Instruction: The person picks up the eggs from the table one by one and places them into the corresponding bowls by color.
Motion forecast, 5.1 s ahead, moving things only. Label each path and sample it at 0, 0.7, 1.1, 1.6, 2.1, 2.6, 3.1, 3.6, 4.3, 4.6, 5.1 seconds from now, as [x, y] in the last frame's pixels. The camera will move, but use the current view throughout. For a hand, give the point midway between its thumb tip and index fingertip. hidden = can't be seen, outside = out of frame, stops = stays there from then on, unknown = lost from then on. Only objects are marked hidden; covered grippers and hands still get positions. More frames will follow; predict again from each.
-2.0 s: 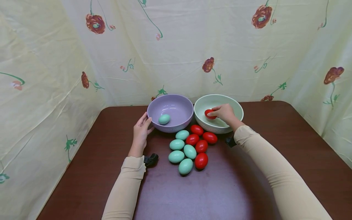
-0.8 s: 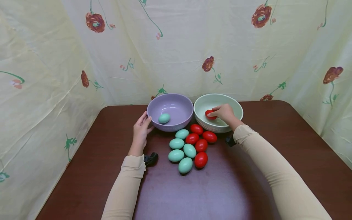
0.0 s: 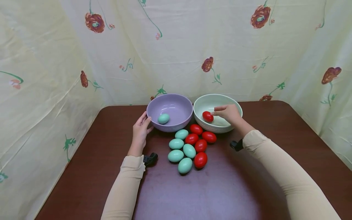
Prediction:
right hand: [212, 111] [215, 114] [215, 120] [212, 130] [212, 141] [211, 149] [208, 155] [205, 158] [201, 157] stops

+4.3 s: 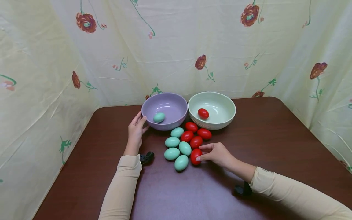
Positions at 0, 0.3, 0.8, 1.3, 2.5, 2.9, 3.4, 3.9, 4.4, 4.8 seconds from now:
red egg: [196, 156] [196, 157] [196, 157] [196, 158] [201, 132] [202, 128] [204, 118] [206, 111] [207, 106] [208, 103]
right hand: [197, 154] [196, 154] [196, 155] [196, 154] [202, 128] [203, 124] [205, 114] [207, 108] [208, 103] [210, 100]

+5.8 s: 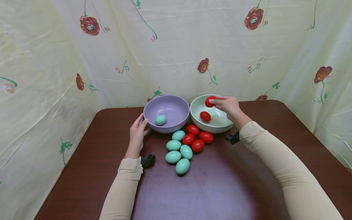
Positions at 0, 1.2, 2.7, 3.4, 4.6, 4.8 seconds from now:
red egg: [211, 101] [214, 104] [211, 110] [211, 112] [201, 110] [201, 110]
right hand: [214, 99] [214, 103] [213, 109] [213, 111] [206, 111] [204, 113]

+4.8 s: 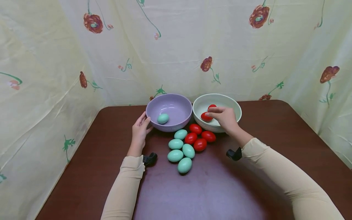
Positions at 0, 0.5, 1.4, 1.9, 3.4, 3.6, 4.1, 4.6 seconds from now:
right hand: [207, 111] [207, 120] [214, 131] [214, 135] [212, 136] stops

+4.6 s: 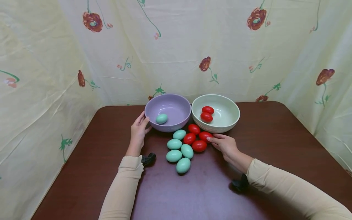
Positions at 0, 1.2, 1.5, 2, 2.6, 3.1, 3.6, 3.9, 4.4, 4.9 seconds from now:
red egg: [206, 137] [206, 137] [207, 137] [207, 135] [209, 133] [208, 126] [211, 117] [212, 112] [213, 108] [211, 107]
right hand: [210, 137] [209, 136] [210, 135] [210, 133] [213, 131] [212, 123] [214, 115] [215, 110] [216, 106] [214, 105]

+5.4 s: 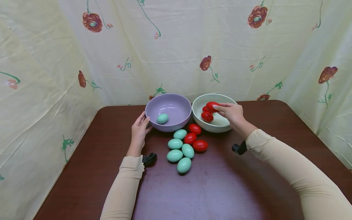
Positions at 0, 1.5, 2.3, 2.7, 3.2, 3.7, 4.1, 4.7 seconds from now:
red egg: [213, 107] [214, 112] [212, 115] [217, 118] stops
right hand: [216, 104] [215, 110] [213, 113] [214, 112] [208, 106] [195, 133] [190, 149] [183, 162]

